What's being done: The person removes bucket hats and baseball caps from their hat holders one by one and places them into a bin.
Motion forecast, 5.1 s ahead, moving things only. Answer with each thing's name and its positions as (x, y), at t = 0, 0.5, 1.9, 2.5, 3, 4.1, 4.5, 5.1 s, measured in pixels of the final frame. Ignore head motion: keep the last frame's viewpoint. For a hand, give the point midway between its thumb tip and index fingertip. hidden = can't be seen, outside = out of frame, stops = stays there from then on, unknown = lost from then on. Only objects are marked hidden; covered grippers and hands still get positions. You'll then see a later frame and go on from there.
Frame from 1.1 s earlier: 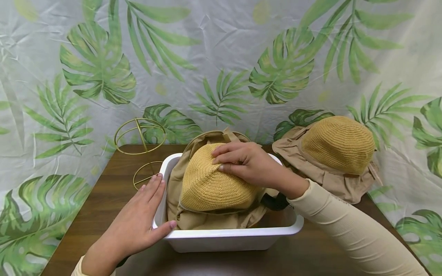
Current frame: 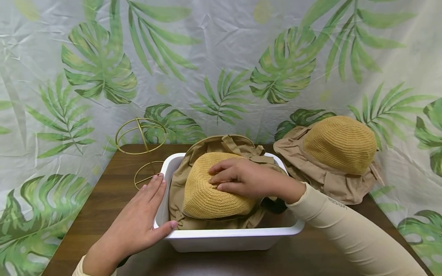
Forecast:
straw bucket hat with khaki brim: (217, 190) (220, 188) (219, 192) (216, 199) hidden (213, 208) (217, 204) (217, 204)
right hand: (217, 185) (233, 170) (230, 172) (227, 198) unknown

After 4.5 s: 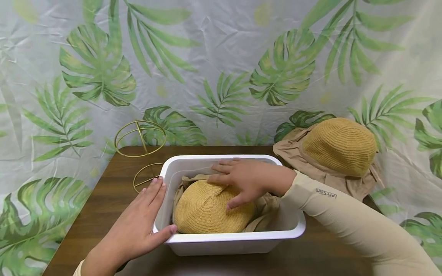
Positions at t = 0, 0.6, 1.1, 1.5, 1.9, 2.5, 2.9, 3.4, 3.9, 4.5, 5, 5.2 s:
right hand: (220, 193) (259, 161) (302, 143) (322, 132) (334, 125) (347, 125) (345, 125) (341, 128) (341, 128) (340, 127) (342, 127) (344, 125)

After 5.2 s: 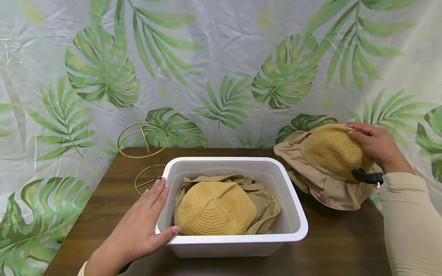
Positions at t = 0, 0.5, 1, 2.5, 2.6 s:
straw bucket hat with pinkish-beige brim: (331, 160) (334, 157) (337, 152) (292, 137) (292, 136)
right hand: (346, 128) (353, 124) (359, 114) (328, 88) (329, 87)

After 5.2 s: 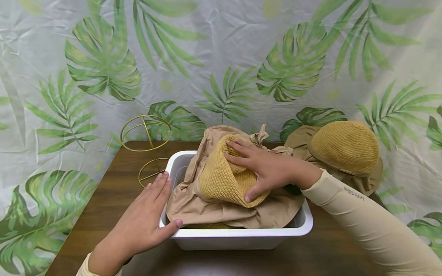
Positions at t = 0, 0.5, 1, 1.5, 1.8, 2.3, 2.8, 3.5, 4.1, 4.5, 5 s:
straw bucket hat with pinkish-beige brim: (231, 179) (231, 181) (231, 182) (230, 182) (231, 183) (230, 183) (229, 185) (229, 188) (232, 184) stops
right hand: (237, 176) (228, 189) (227, 191) (231, 182) (220, 193) (222, 183) (222, 188) (218, 195) (228, 156) (230, 145) (232, 166)

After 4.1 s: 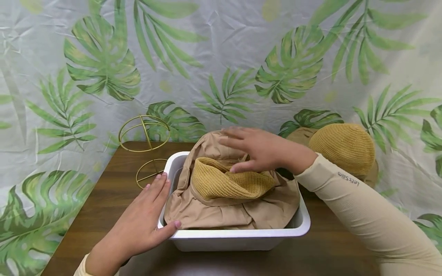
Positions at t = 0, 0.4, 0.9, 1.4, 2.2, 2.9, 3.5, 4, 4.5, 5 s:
straw bucket hat with pinkish-beige brim: (230, 185) (230, 186) (230, 185) (226, 190) (224, 198) (223, 198) (230, 193) stops
right hand: (227, 157) (229, 145) (231, 167) (225, 190) (217, 209) (216, 209) (227, 166) (297, 131) (343, 125) (358, 123)

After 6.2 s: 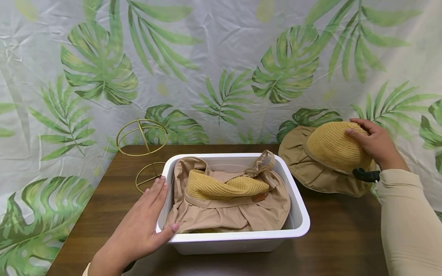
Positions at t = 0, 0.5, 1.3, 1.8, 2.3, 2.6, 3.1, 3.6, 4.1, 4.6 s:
straw bucket hat with olive-tan brim: (331, 156) (330, 156) (330, 153) (333, 149) (344, 144) (346, 138) (341, 127) (323, 126) (293, 129) (267, 138)
right hand: (349, 125) (347, 123) (347, 122) (356, 116) (369, 105) (376, 98) (376, 85) (357, 85) (326, 84) (295, 90)

